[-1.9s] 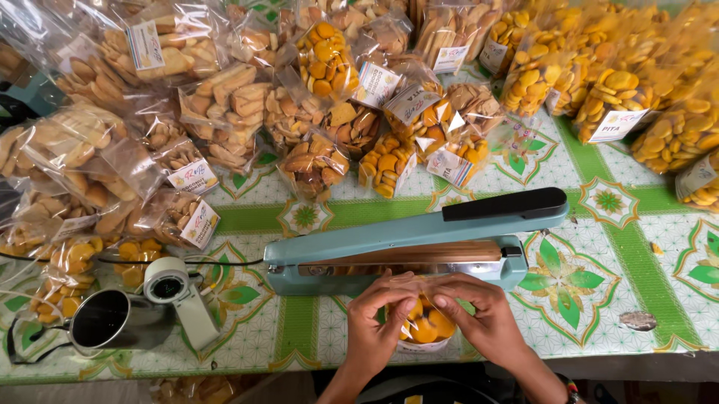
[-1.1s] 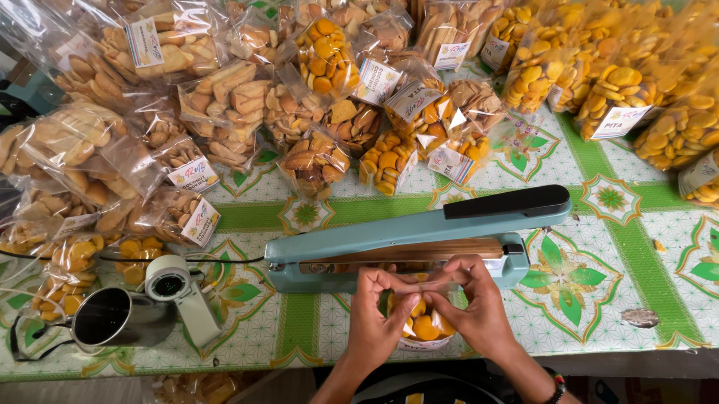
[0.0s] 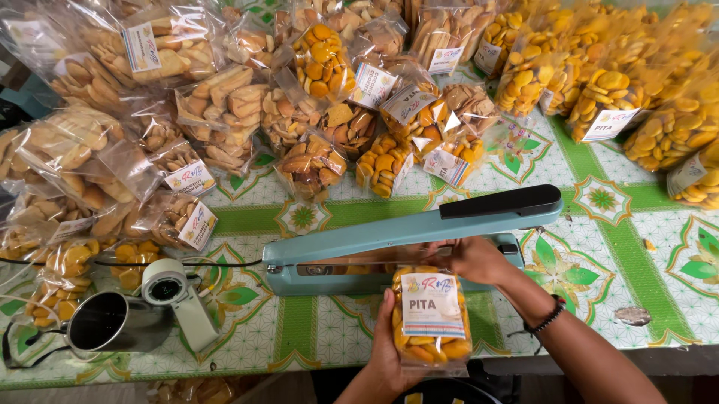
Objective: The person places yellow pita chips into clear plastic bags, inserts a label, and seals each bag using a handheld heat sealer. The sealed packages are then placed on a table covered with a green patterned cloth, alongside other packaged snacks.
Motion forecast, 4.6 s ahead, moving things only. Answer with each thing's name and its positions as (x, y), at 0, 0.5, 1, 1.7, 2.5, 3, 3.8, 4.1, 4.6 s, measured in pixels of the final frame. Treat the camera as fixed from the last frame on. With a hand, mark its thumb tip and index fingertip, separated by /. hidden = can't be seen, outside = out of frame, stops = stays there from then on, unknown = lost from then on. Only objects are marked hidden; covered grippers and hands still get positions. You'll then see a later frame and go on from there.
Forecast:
clear labelled bag of yellow pita chips: (430, 316) (427, 300) stops
left hand: (382, 290)/(439, 290) (378, 274)/(437, 277) (377, 275)/(437, 272) (376, 273)/(435, 272) stops
right hand: (429, 263)/(427, 259) (428, 255)/(413, 246) (467, 207)/(455, 202) (411, 229)/(409, 233) (411, 229)/(413, 230) (412, 226)/(415, 217) stops

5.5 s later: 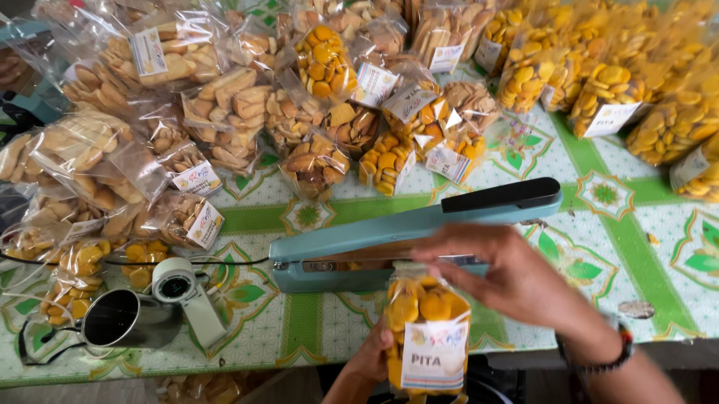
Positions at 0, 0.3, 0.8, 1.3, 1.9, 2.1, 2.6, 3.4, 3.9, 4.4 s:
clear labelled bag of yellow pita chips: (427, 332) (428, 334) (428, 330) (435, 333) (438, 337) (437, 338) (442, 350) (384, 59) stops
left hand: (388, 334)/(425, 303) (415, 362)/(416, 278) (403, 310)/(404, 314) (463, 356)/(415, 272) (457, 360)/(417, 274) (456, 359)/(415, 272) (393, 340)/(388, 275) (378, 322)/(352, 292) (378, 319)/(352, 289) (444, 352)/(431, 303)
right hand: (433, 268)/(419, 247) (444, 302)/(440, 299) (454, 316)/(452, 305) (441, 335)/(439, 302) (443, 325)/(451, 326) (442, 324)/(450, 319) (462, 323)/(462, 322) (434, 57)/(425, 35) (612, 95)/(629, 85) unknown

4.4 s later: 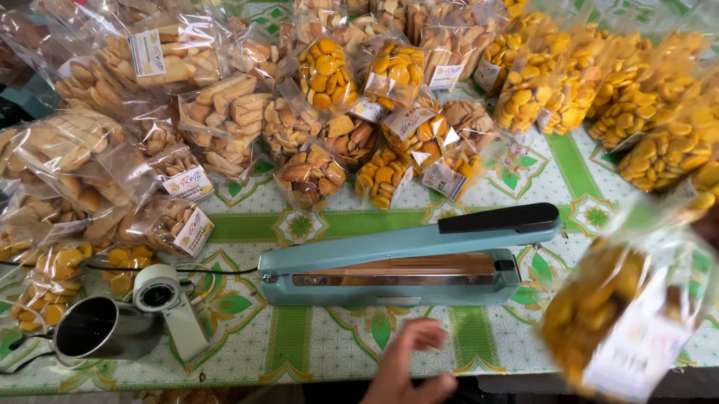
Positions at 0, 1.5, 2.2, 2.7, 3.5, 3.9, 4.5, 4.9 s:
left hand: (443, 372)/(431, 321) (429, 339)/(412, 317) (409, 324)/(410, 327) (409, 311)/(419, 314) (426, 377)/(435, 368) (418, 331)/(423, 323) (414, 305)/(423, 306) (425, 308)/(426, 306)

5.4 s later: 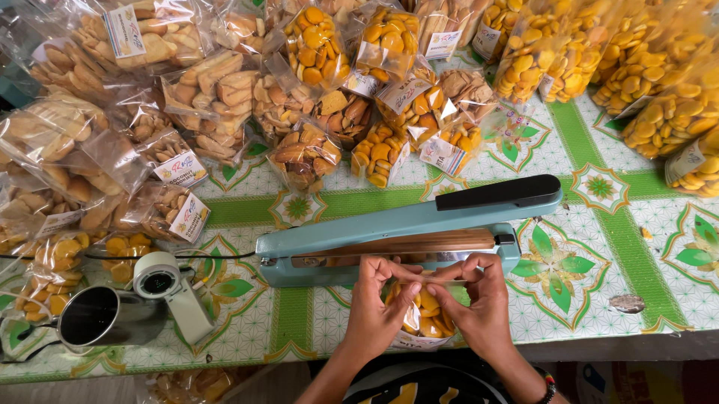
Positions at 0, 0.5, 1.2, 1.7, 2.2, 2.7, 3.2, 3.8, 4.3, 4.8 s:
teal heat sealer with black handle: (397, 240) (397, 240) (397, 240) (397, 240) (397, 240) (389, 253) stops
clear labelled bag of yellow pita chips: (422, 315) (427, 353) (422, 321) (422, 298) stops
left hand: (419, 284)/(393, 276) (409, 294)/(389, 279) (377, 290)/(427, 296) (374, 267)/(428, 270) (370, 271)/(428, 273) stops
right hand: (432, 289)/(462, 269) (432, 298)/(428, 292) (418, 263)/(414, 262) (410, 243)/(409, 242) (457, 178)/(437, 183) (434, 201)/(437, 199) (434, 207)/(432, 204) stops

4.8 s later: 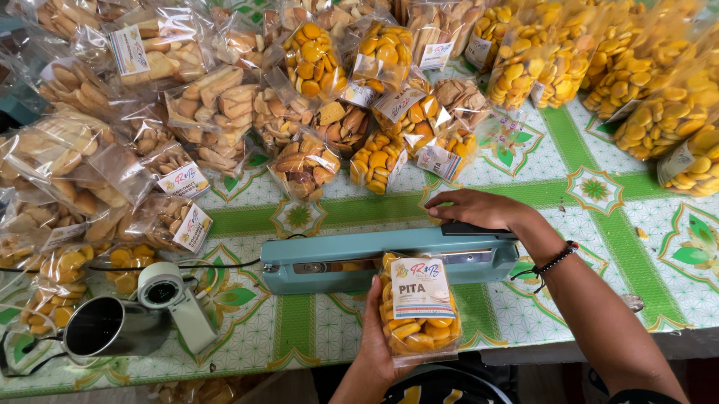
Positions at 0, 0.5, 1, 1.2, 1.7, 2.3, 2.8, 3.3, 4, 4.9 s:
clear labelled bag of yellow pita chips: (420, 306) (419, 307) (418, 306) (418, 306) (416, 323) (418, 328) (418, 318) (423, 322) (420, 327) (221, 192)
left hand: (369, 278)/(427, 276) (369, 278)/(427, 277) (367, 278)/(426, 277) (367, 279)/(426, 277) (379, 324)/(415, 295) (407, 306)/(400, 301) (443, 344)/(396, 268) (441, 344)/(393, 267) (440, 346)/(395, 271) (247, 190)/(160, 161)
right hand: (431, 213)/(428, 210) (431, 213)/(428, 210) (430, 213)/(428, 208) (429, 209)/(430, 202) (437, 276)/(426, 248) (423, 309)/(418, 302) (427, 316)/(417, 269) (431, 310)/(426, 283) (424, 312)/(429, 305) (585, 267)/(567, 230)

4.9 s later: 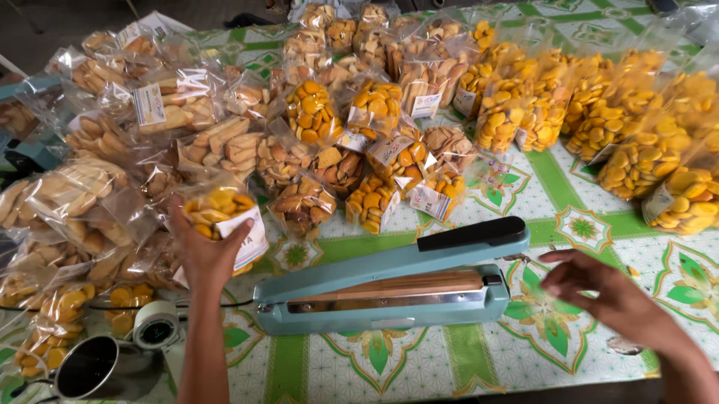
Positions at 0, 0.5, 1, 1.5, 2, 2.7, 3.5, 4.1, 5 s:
clear labelled bag of yellow pita chips: (225, 224) (243, 223) stops
clear labelled bag of yellow pita chips: (684, 201) (684, 201) (519, 280) (390, 341) (390, 340) (417, 364) (411, 341) (410, 358) (411, 379)
left hand: (249, 223)/(173, 196) (257, 240)/(200, 216) (409, 386)/(410, 341) (406, 393)/(343, 314) (402, 389)/(365, 319) outside/(379, 314) (403, 347)/(388, 332) (401, 344)/(400, 344) (394, 371)/(392, 365)

